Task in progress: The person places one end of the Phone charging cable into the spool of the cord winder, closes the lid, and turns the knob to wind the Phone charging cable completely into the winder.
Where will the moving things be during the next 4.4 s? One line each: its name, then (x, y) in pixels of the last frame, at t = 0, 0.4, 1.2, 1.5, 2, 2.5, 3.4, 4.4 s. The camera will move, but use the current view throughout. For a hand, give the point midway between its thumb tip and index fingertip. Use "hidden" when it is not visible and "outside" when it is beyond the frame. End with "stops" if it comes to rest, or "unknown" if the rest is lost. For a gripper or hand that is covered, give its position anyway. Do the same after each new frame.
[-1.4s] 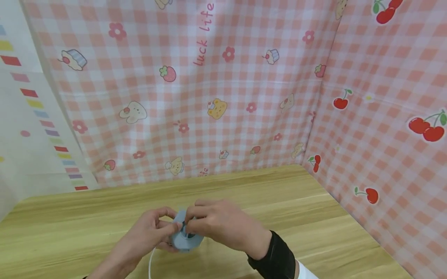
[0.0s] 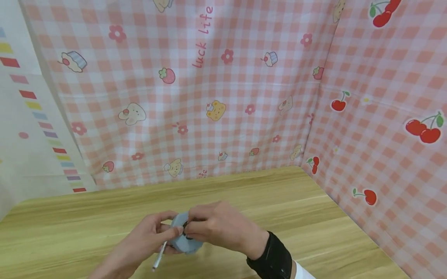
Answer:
round gray-blue cord winder: (186, 233) (185, 216) (184, 212) (185, 213) (184, 215) (186, 214) (193, 225) hidden
white phone charging cable: (161, 254) (206, 193) (202, 189) (203, 192) (202, 193) (210, 206) (213, 217) hidden
left hand: (187, 218) (187, 208) (182, 205) (183, 206) (183, 208) (182, 204) (191, 212) unknown
right hand: (188, 231) (189, 214) (187, 210) (188, 213) (188, 214) (191, 202) (195, 221) unknown

